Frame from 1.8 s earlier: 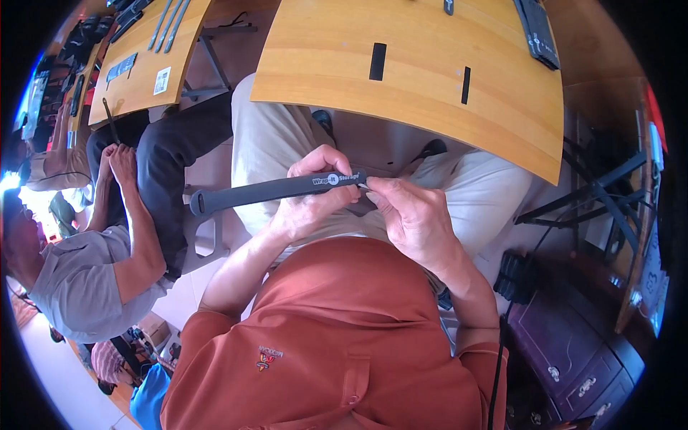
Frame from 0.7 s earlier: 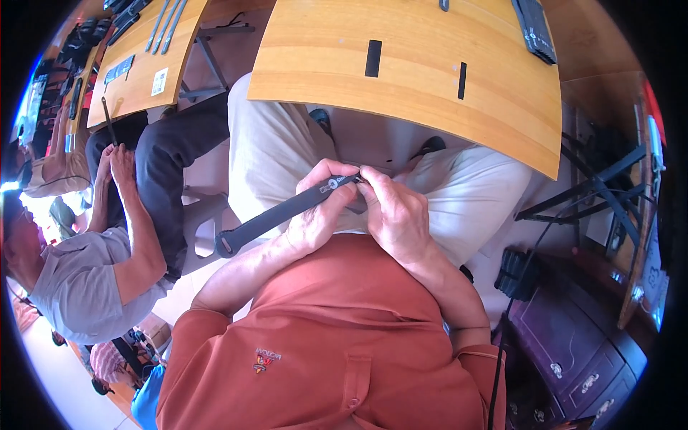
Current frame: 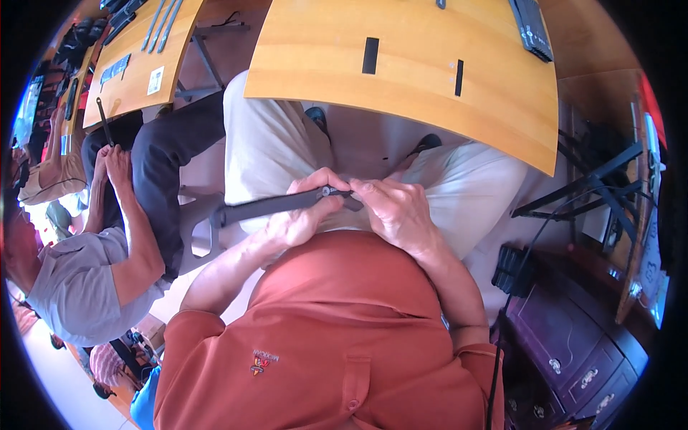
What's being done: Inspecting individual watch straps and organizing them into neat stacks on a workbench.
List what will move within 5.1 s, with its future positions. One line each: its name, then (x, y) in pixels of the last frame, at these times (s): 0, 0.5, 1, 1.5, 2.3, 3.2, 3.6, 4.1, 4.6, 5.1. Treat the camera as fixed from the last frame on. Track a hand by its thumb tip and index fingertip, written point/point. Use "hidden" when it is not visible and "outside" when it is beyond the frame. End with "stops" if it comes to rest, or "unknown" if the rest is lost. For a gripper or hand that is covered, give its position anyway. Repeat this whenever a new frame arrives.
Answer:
stack of gray straps with white logo: (285, 203) (281, 149) (303, 142) (293, 141) (333, 144) (348, 167) (313, 153) (306, 138) (312, 145) (290, 161)
gray strap with white logo: hidden hidden hidden hidden hidden (525, 55) outside (478, 3) outside outside
left hand: (337, 201)/(341, 194) (342, 195)/(332, 179) (328, 209)/(334, 188) (335, 220)/(344, 192) (328, 229)/(339, 222) (308, 235)/(298, 249) (301, 208)/(319, 209) (303, 197)/(331, 188) (336, 205)/(350, 187) (338, 191)/(347, 181)
right hand: (372, 196)/(354, 177) (363, 198)/(351, 184) (374, 208)/(351, 197) (346, 212)/(345, 202) (361, 189)/(366, 184) (581, 42)/(573, 41) (558, 15)/(561, 15) (475, 31)/(475, 26) (460, 18)/(468, 22) (469, 27)/(476, 19)

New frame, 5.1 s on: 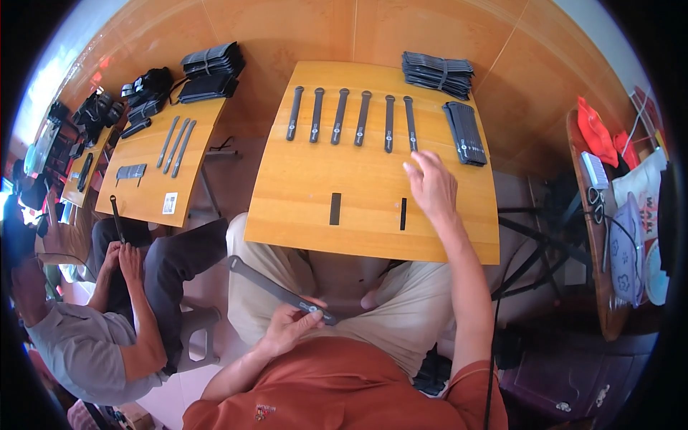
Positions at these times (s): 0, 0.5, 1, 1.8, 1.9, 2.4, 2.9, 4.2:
stack of gray straps with white logo: (279, 291) (275, 272) (271, 272) (271, 287) (271, 287) (270, 290) (264, 313) (282, 334)
left hand: (317, 313)/(323, 306) (322, 300)/(326, 286) (326, 303)/(326, 290) (323, 312)/(324, 295) (323, 312)/(324, 295) (323, 310)/(323, 293) (317, 314)/(316, 305) (325, 320)/(324, 318)
right hand: (409, 165)/(416, 154) (334, 297)/(330, 289) (333, 294)/(332, 285) (344, 317)/(338, 304) (344, 316)/(338, 304) (343, 318)/(337, 305) (337, 319)/(332, 306) (351, 319)/(334, 305)

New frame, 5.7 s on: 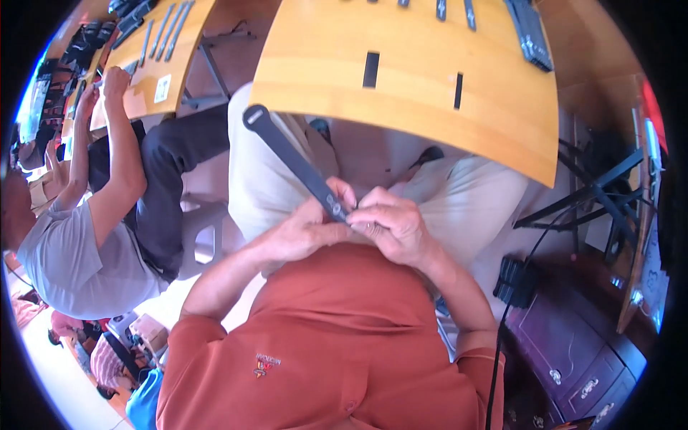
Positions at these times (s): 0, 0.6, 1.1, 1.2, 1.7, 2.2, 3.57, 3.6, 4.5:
stack of gray straps with white logo: (297, 163) (352, 194) (307, 189) (298, 184) (272, 169) (258, 155) (265, 177) (265, 177) (269, 183)
gray strap with white logo: hidden (389, 145) outside outside (293, 49) (290, 55) stops
left hand: (346, 233)/(350, 205) (332, 259)/(341, 247) (302, 256)/(311, 243) (300, 251)/(307, 236) (300, 231)/(306, 215) (300, 205)/(309, 194) (336, 210)/(338, 186) (337, 211)/(340, 186) (339, 209)/(345, 187)
right hand: (353, 227)/(349, 219) (453, 60)/(445, 72) unknown

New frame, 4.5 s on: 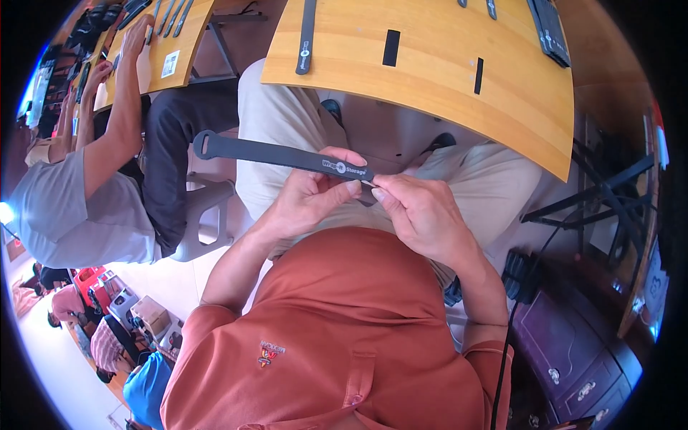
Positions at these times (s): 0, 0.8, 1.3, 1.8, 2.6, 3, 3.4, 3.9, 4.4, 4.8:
stack of gray straps with white logo: (282, 156) (287, 208) (303, 220) (304, 218) (306, 174) (306, 206) (321, 154) (315, 140) (312, 138) (325, 142)
left hand: (355, 186)/(361, 163) (352, 188)/(346, 181) (355, 185)/(348, 182) (357, 188)/(351, 186) (369, 201)/(356, 186) (356, 213)/(358, 193) (361, 202)/(361, 184) (356, 197)/(361, 186) (360, 203)/(366, 178) (364, 218)/(375, 203)
right hand: (381, 192)/(377, 185) (372, 197)/(371, 182) (372, 193)/(369, 179) (368, 184)/(363, 170) (393, 210)/(373, 189) (395, 212)/(374, 193) (383, 201)/(371, 189) (378, 205)/(371, 191) (372, 205)/(370, 193) (389, 197)/(391, 192)

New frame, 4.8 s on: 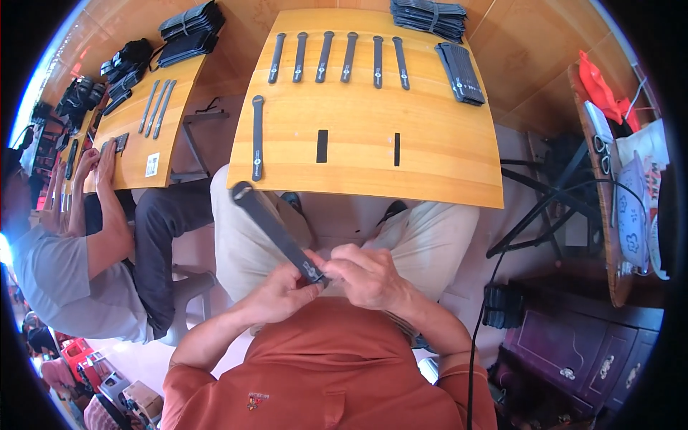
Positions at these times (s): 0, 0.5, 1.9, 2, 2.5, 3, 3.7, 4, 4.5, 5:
stack of gray straps with white logo: (278, 233) (276, 237) (316, 230) (315, 229) (283, 250) (278, 253) (266, 243) (264, 243) (261, 263) (285, 311)
thin metal pick tool: hidden hidden hidden hidden (372, 260) (356, 258) (330, 256) stops
left hand: (321, 289)/(326, 275) (319, 284)/(321, 290) (334, 283)/(342, 277) (335, 280)/(343, 273) (345, 277)/(347, 266) (338, 268)/(337, 256) (317, 257)/(320, 244) (317, 258)/(321, 243) (322, 264)/(323, 254) (322, 267)/(322, 260)
right hand: (335, 268)/(333, 264) (317, 291)/(317, 279) (470, 189)/(476, 182) (467, 192)/(477, 184) (383, 261)/(386, 240) (342, 262)/(340, 254) (338, 264)/(332, 243) (338, 264)/(335, 250) (339, 268)/(336, 254) (341, 269)/(336, 256)

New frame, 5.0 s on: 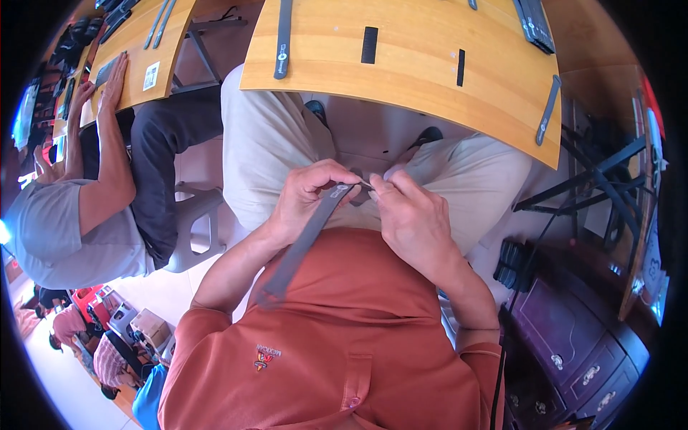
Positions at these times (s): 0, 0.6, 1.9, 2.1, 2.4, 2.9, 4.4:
stack of gray straps with white logo: (304, 243) (340, 262) (373, 265) (373, 269) (394, 263) (426, 178) (392, 239)
thin metal pick tool: (368, 186) (367, 196) (376, 198) (378, 198) (380, 198) (383, 198) hidden
left hand: (356, 192)/(358, 183) (359, 206)/(364, 199) (351, 199)/(365, 187) (348, 202)/(367, 192) (360, 209)/(372, 198) (374, 199)/(380, 181) (380, 189)/(388, 170)
right hand: (379, 198)/(375, 181) (384, 211)/(378, 192) (389, 214)/(385, 194) (385, 216)/(381, 199) (389, 217)/(387, 202) (395, 212)/(392, 204) (406, 203)/(400, 180)

